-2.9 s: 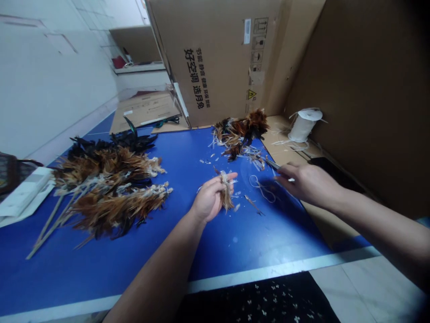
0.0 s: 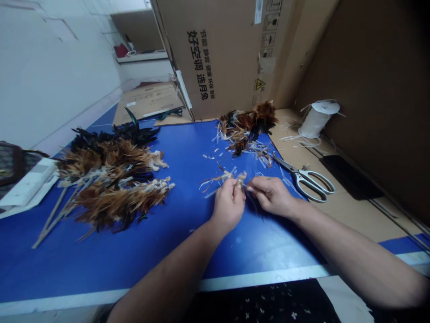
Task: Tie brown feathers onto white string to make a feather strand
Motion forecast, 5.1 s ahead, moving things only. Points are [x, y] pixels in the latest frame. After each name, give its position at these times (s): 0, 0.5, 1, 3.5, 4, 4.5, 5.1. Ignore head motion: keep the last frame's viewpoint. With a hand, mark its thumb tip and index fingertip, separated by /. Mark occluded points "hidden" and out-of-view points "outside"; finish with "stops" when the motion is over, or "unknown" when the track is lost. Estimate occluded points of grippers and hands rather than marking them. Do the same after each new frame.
small brown feather bundle: [240, 182] [243, 182] [240, 182] [238, 182] [242, 185] [245, 187] [249, 197]
right hand: [250, 190]/[251, 197] [253, 182]/[256, 191] [246, 187]/[247, 185] [250, 179]/[251, 179] [245, 187]/[247, 188] [249, 187]/[252, 192] [259, 176]/[261, 179]

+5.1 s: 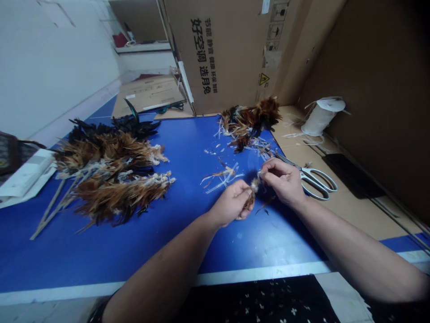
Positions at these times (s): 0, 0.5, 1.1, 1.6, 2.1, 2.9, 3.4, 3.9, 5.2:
small brown feather bundle: [252, 193] [244, 184] [247, 184] [232, 171] [237, 174] [244, 180] [245, 182] [242, 184] [248, 183]
length of white string: [259, 178] [260, 173] [261, 167] [264, 162] [278, 175] [259, 159] stops
left hand: [256, 187]/[248, 192] [249, 179]/[243, 185] [252, 182]/[244, 188] [234, 170]/[229, 175] unknown
right hand: [262, 172]/[264, 176] [250, 185]/[245, 177] [268, 161]/[263, 162] [286, 147]/[282, 145] [311, 137]/[305, 135] [250, 181]/[249, 178] [250, 179]/[257, 187] [251, 178]/[256, 185] [254, 182]/[244, 176]

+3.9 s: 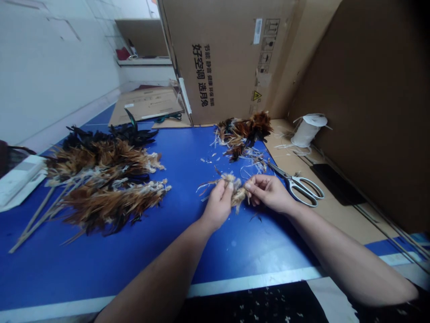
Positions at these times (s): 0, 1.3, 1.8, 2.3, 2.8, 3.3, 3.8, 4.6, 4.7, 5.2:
small brown feather bundle: [236, 191] [242, 190] [244, 198] [242, 194] [225, 185] [226, 185] [233, 190] [240, 193] [242, 193] [238, 189]
left hand: [235, 182]/[233, 189] [249, 193]/[244, 202] [254, 197]/[253, 194] [249, 193]/[246, 203] [230, 177]/[231, 184] [231, 180]/[233, 183] [239, 184]/[241, 189] [247, 191]/[248, 197] [248, 192]/[249, 197] [243, 187]/[245, 191]
right hand: [245, 186]/[250, 192] [247, 190]/[238, 184] [246, 191]/[246, 193] [247, 188]/[245, 191] [258, 196]/[265, 204] [259, 181]/[258, 181] [247, 187]/[247, 189] [252, 189]/[240, 176] [250, 192]/[238, 180] [249, 191]/[252, 196]

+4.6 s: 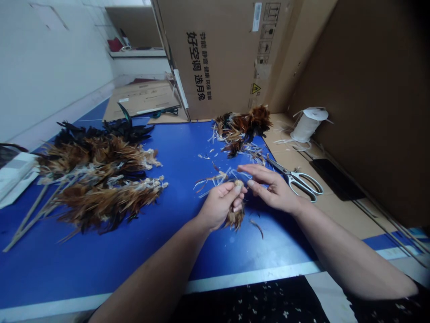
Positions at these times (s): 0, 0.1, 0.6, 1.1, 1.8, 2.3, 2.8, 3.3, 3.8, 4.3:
small brown feather bundle: [238, 189] [240, 189] [235, 185] [241, 191] [240, 198] [241, 198] [234, 185] [238, 184] [216, 178] [237, 184]
short white binding strip: hidden hidden hidden hidden hidden hidden [238, 192] [250, 197] [238, 172] hidden
left hand: [244, 187]/[246, 193] [246, 188]/[247, 194] [240, 183]/[243, 187] [246, 190]/[242, 201] [247, 195]/[241, 205] [242, 200]/[238, 209] [238, 191]/[237, 195] [240, 186]/[242, 191] [220, 171]/[220, 171] [240, 184]/[241, 187]
right hand: [250, 185]/[238, 173] [248, 189]/[235, 176] [247, 187]/[250, 193] [246, 193]/[242, 186] [242, 191]/[243, 194] [249, 197]/[250, 201] [244, 200]/[246, 205] [248, 187]/[249, 194] [255, 177]/[256, 183] [241, 188]/[234, 176]

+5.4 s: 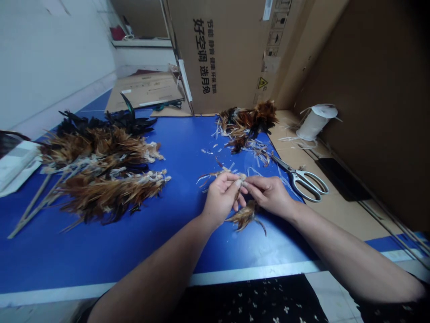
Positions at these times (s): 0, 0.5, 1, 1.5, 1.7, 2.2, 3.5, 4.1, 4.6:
right hand: [245, 186]/[243, 192] [246, 183]/[249, 194] [247, 183]/[246, 190] [248, 182]/[247, 190] [247, 182]/[246, 190] [246, 185]/[249, 195] [244, 186]/[239, 186] [246, 185]/[261, 200] [247, 183]/[245, 181]

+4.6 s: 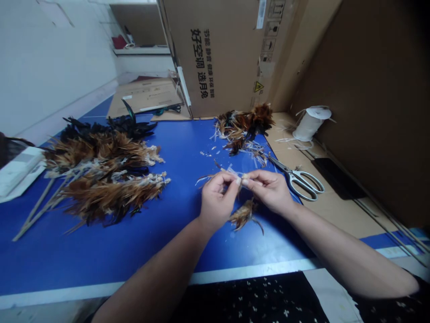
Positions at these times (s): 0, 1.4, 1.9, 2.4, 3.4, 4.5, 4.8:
small brown feather bundle: [241, 184] [238, 183] [237, 186] [221, 176] [242, 184] stops
tuft of brown feathers: hidden hidden hidden [238, 194] [237, 211] stops
left hand: [240, 180]/[238, 183] [242, 182]/[241, 189] [243, 183]/[243, 187] [226, 169]/[225, 169] [247, 186]/[246, 194] stops
right hand: [243, 182]/[242, 181] [249, 177]/[249, 177] [247, 180]/[247, 186] [248, 187]/[251, 191] [247, 182]/[247, 184] [246, 182]/[240, 177] [245, 180]/[238, 175]

